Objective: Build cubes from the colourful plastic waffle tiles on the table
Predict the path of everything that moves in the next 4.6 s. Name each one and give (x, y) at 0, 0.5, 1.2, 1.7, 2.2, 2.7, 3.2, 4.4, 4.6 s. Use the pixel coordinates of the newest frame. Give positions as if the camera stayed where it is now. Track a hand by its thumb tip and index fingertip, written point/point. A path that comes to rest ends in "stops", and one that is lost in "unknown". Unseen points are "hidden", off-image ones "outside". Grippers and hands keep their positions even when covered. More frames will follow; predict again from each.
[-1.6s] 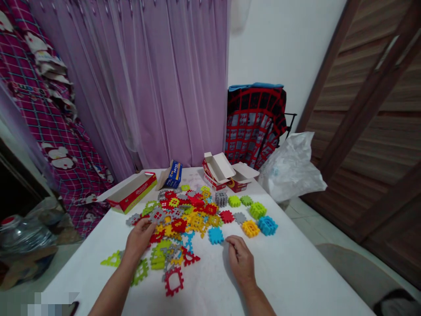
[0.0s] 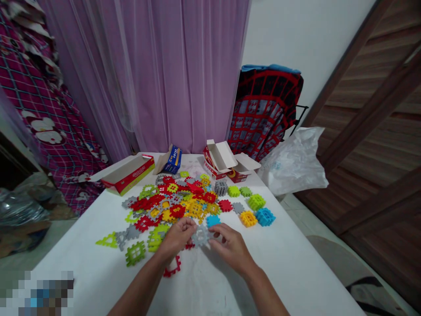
grey square waffle tile: (202, 236) (208, 229) (223, 182) (223, 184) stops
left hand: (200, 225)/(196, 228) (196, 223)/(192, 223) (153, 231)/(153, 221) (153, 230)/(153, 222) (153, 231)/(154, 222) (153, 230)/(153, 222) (154, 224)/(155, 216) (165, 183)/(162, 179) (167, 183)/(167, 181)
right hand: (210, 241)/(206, 232) (214, 236)/(207, 217) (225, 190)/(221, 179) (224, 190)/(220, 180) (224, 191)/(221, 180) (227, 187)/(223, 174) (197, 186)/(193, 182) (178, 178)/(179, 174) (174, 183)/(174, 180)

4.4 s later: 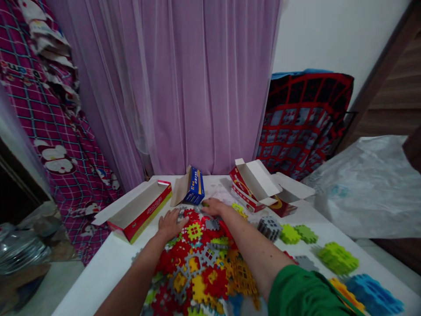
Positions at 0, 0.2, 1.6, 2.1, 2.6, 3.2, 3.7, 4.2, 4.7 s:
pile of colourful waffle tiles: (197, 259) (197, 261) (199, 306) outside outside (200, 309) (204, 297) (208, 293) (214, 305)
left hand: (186, 218)/(182, 211) (191, 219)/(189, 214) (199, 257)/(202, 239) (184, 304)/(191, 285) (129, 283)/(119, 265) (178, 268)/(181, 257) outside/(146, 293) (184, 312)/(172, 274) outside/(178, 284)
right hand: (202, 209)/(202, 203) (198, 217)/(197, 212) (216, 243)/(209, 240) (233, 292)/(220, 285) outside outside/(232, 304) (220, 278)/(218, 248) (229, 283)/(220, 259) outside

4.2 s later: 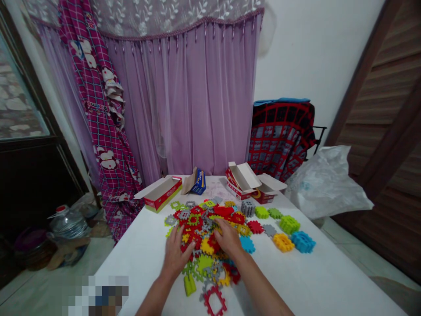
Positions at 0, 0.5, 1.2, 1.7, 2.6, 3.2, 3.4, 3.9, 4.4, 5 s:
red open-frame waffle tile: hidden hidden hidden hidden hidden hidden (201, 227) (210, 242) (204, 246) (206, 250)
pile of colourful waffle tiles: (205, 235) (207, 237) (205, 232) (204, 231) (206, 224) (204, 223) stops
red arch-hole waffle tile: (215, 302) (215, 302) (211, 272) (211, 274) hidden hidden hidden hidden hidden hidden
left hand: (191, 244)/(184, 228) (196, 254)/(187, 233) (204, 279)/(200, 249) (208, 283)/(204, 253) (194, 246)/(192, 232) (203, 259)/(196, 236) (202, 259)/(195, 238) (200, 248)/(201, 243) (199, 246)/(197, 246) (199, 247)/(197, 250)
right hand: (217, 231)/(213, 220) (234, 244)/(227, 240) (209, 274)/(206, 260) (225, 278)/(227, 253) (228, 238)/(224, 232) (213, 242)/(206, 231) (206, 234)/(201, 225) (212, 244)/(216, 245) (210, 248)/(212, 250) (208, 264)/(208, 244)

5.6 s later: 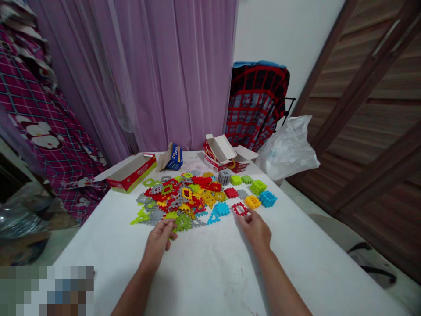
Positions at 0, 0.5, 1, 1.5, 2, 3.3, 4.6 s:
red window waffle tile: hidden hidden (215, 187) (214, 187) (212, 187) (185, 220) (187, 220)
right hand: (240, 216)/(246, 212) (237, 213)/(243, 211) (238, 214)/(245, 209) (220, 193)/(219, 192) (217, 190)/(216, 189) (188, 225)/(191, 227) (185, 233)/(192, 217)

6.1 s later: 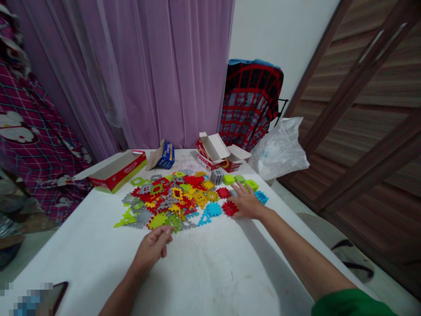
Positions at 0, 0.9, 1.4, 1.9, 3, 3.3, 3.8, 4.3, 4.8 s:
red square waffle tile: hidden hidden hidden hidden (173, 221) (170, 225) (169, 225) (173, 226) (224, 206)
left hand: (173, 229)/(173, 233) (174, 229)/(173, 233) (174, 229)/(172, 233) (169, 226)/(169, 231) (168, 226)/(171, 224) (170, 229)/(170, 230) (169, 229)/(169, 231) (173, 230)/(172, 233) (175, 231)/(176, 230)
right hand: (233, 217)/(227, 201) (234, 218)/(225, 201) (235, 218)/(225, 201) (222, 183)/(217, 179) (180, 212)/(183, 210) (178, 216)/(179, 214) (177, 222)/(178, 211) (180, 235)/(174, 214) (224, 216)/(218, 198)

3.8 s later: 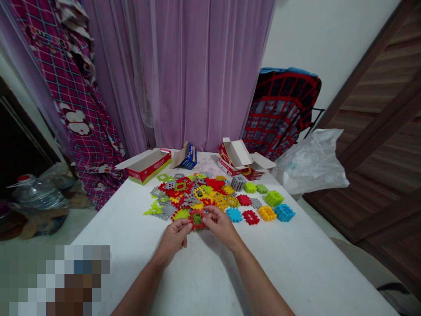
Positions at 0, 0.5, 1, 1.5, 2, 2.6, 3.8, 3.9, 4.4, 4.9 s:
red square waffle tile: (198, 219) (201, 221) (249, 211) (252, 214) (252, 214) (253, 215) hidden hidden (245, 213) hidden
red solid plastic piece: hidden hidden hidden hidden hidden (219, 182) (213, 182) (212, 183) (216, 170) (211, 169)
left hand: (194, 224)/(192, 226) (197, 225)/(194, 229) (199, 227)/(197, 227) (201, 227)/(198, 228) (200, 227)/(198, 228) (201, 227)/(198, 228) (186, 217)/(187, 219) (180, 214)/(182, 215) stops
right hand: (201, 219)/(201, 209) (202, 232)/(198, 212) (245, 222)/(239, 203) (254, 224)/(248, 206) (253, 227)/(247, 208) (254, 227)/(246, 208) (217, 187)/(218, 183) (217, 188)/(217, 184) (220, 172)/(220, 172) (211, 181)/(210, 181)

